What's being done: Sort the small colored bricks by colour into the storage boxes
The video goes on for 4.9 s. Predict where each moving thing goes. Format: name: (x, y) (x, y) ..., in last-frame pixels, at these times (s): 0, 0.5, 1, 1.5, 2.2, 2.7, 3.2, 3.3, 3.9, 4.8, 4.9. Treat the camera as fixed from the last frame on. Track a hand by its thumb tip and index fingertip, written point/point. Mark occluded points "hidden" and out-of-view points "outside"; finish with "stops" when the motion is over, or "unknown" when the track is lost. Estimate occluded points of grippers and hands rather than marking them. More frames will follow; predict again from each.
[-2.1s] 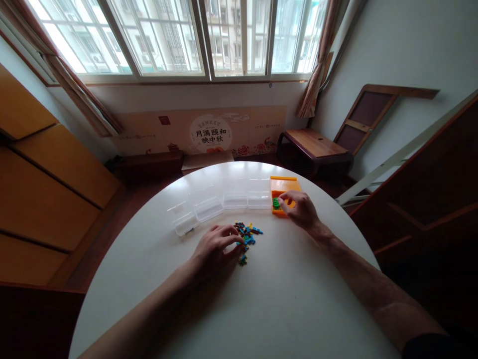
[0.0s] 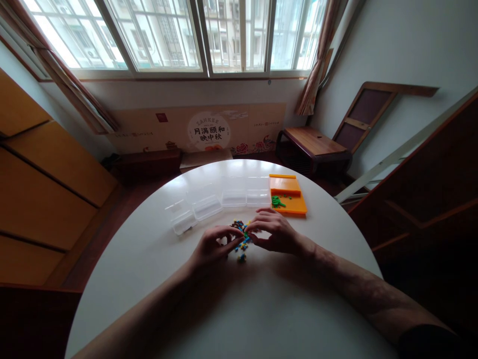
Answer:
small green brick: (246, 234) (275, 201) (273, 204) (271, 206) hidden hidden hidden hidden hidden hidden hidden
small green brick: hidden hidden hidden hidden hidden hidden (236, 235) (241, 236) (244, 237) (275, 200) (274, 201)
left hand: (244, 239)/(243, 238) (233, 240)/(236, 240) (234, 247)/(237, 244) (234, 246)/(239, 247) (234, 248)/(238, 247) (233, 238)/(235, 240) (234, 237)/(235, 238) (236, 238)/(237, 238) (239, 241)/(238, 238) (235, 249)/(240, 248) (236, 247)/(239, 248)
right hand: (250, 236)/(246, 235) (278, 202)/(276, 202) (276, 204)/(274, 204) (274, 205)/(273, 206) (273, 205)/(272, 207) (267, 210)/(266, 212) (250, 237)/(248, 237) (247, 240)/(247, 238) (249, 234)/(249, 236) (278, 201)/(278, 203) (277, 202)/(278, 204)

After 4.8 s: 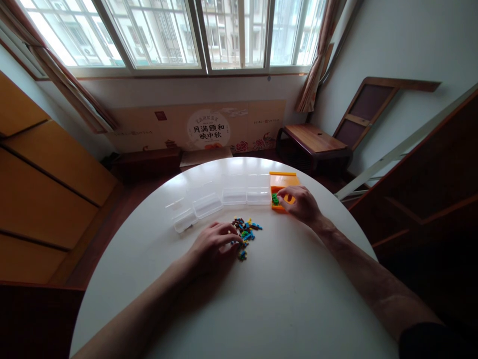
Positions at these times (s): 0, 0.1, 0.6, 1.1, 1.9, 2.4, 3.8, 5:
small green brick: hidden hidden (241, 228) (245, 229) (279, 195) (278, 196) hidden hidden
small green brick: hidden hidden hidden hidden hidden hidden (246, 233) (275, 196)
left hand: (237, 245)/(242, 244) (238, 243)/(242, 244) (239, 230)/(241, 230) (244, 231)/(245, 230) (235, 233)/(237, 231) (239, 239)/(247, 234) (244, 233)/(243, 236) (236, 238)/(240, 237)
right hand: (280, 198)/(280, 199) (279, 198)/(279, 200) (253, 228)/(252, 228) (248, 231)/(248, 232) (281, 195)/(282, 198) (280, 197)/(282, 199) (250, 238)/(248, 234) (278, 199)/(277, 197)

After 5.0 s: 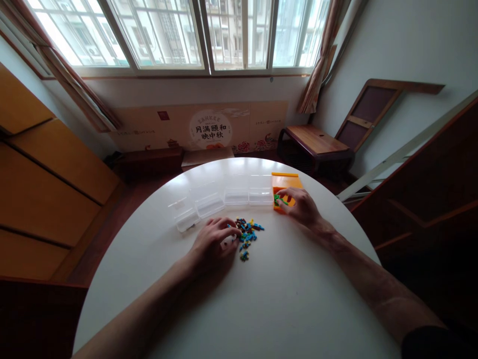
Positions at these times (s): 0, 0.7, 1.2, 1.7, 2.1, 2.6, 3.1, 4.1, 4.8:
small green brick: hidden (239, 231) (246, 232) (246, 233) (253, 224) (282, 196) (280, 196) hidden hidden
right hand: (279, 200)/(278, 198) (271, 206)/(269, 204) (248, 237)/(248, 233) (249, 237)/(247, 234) (255, 228)/(255, 227) (284, 197)/(285, 197) (282, 198)/(283, 199) (279, 198)/(280, 200) (277, 199)/(278, 201)

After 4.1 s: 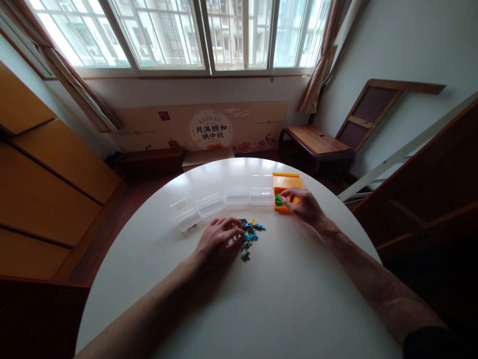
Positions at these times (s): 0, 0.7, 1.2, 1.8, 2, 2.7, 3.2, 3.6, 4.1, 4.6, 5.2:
small green brick: hidden hidden (241, 229) (246, 233) (246, 234) (256, 222) (288, 193) hidden hidden hidden hidden
right hand: (281, 198)/(282, 200) (279, 199)/(280, 201) (256, 230)/(254, 230) (248, 234)/(249, 234) (248, 236)/(249, 235) (257, 223)/(259, 225) (289, 192)/(292, 195) (263, 218)/(264, 221) (254, 236)/(251, 235) stops

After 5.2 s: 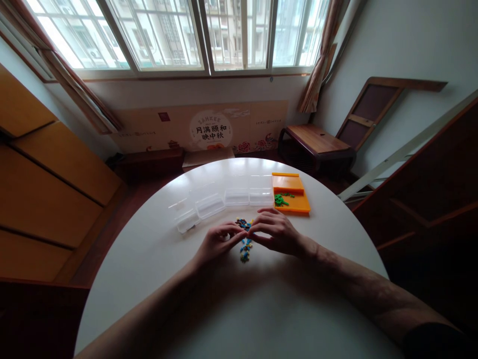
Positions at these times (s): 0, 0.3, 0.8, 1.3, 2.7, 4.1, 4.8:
small green brick: (248, 233) (266, 208) (282, 196) (279, 198) hidden hidden hidden
left hand: (247, 235)/(248, 237) (243, 235)/(246, 233) (245, 243)/(248, 241) (245, 240)/(247, 240) (242, 244)/(244, 245) (241, 244)/(244, 247) (243, 234)/(243, 235)
right hand: (250, 236)/(250, 237) (269, 209)/(269, 212) (284, 196)/(285, 200) (280, 199)/(282, 204) (278, 202)/(278, 206) (275, 204)/(277, 209) (264, 218)/(264, 221)

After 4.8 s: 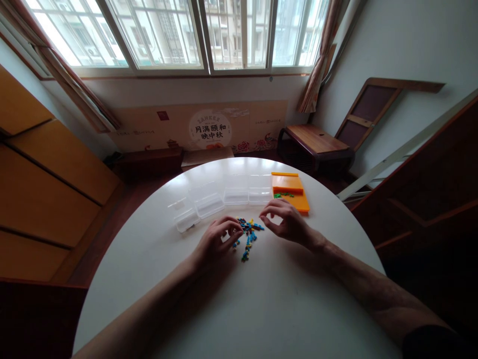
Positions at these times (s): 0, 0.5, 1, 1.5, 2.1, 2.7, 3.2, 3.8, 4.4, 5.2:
small green brick: (243, 231) (246, 232) (267, 209) (281, 196) hidden hidden hidden hidden hidden hidden
small green brick: hidden hidden hidden hidden (243, 238) (246, 237) (280, 196) (276, 199) hidden hidden
small blue brick: hidden hidden hidden hidden hidden hidden (261, 229) (261, 229) (258, 226) (259, 203)
left hand: (242, 233)/(242, 234) (243, 235)/(244, 235) (243, 245)/(243, 245) (243, 255)/(242, 255) (241, 237)/(242, 238) (242, 237)/(243, 238) (224, 230)/(228, 231) stops
right hand: (263, 217)/(263, 220) (248, 236)/(248, 236) (269, 210)/(270, 212) (282, 199)/(283, 200) (260, 223)/(261, 225) (247, 243)/(247, 239) (281, 199)/(281, 200) (279, 201)/(278, 202) (259, 228)/(255, 226) (262, 204)/(262, 204)

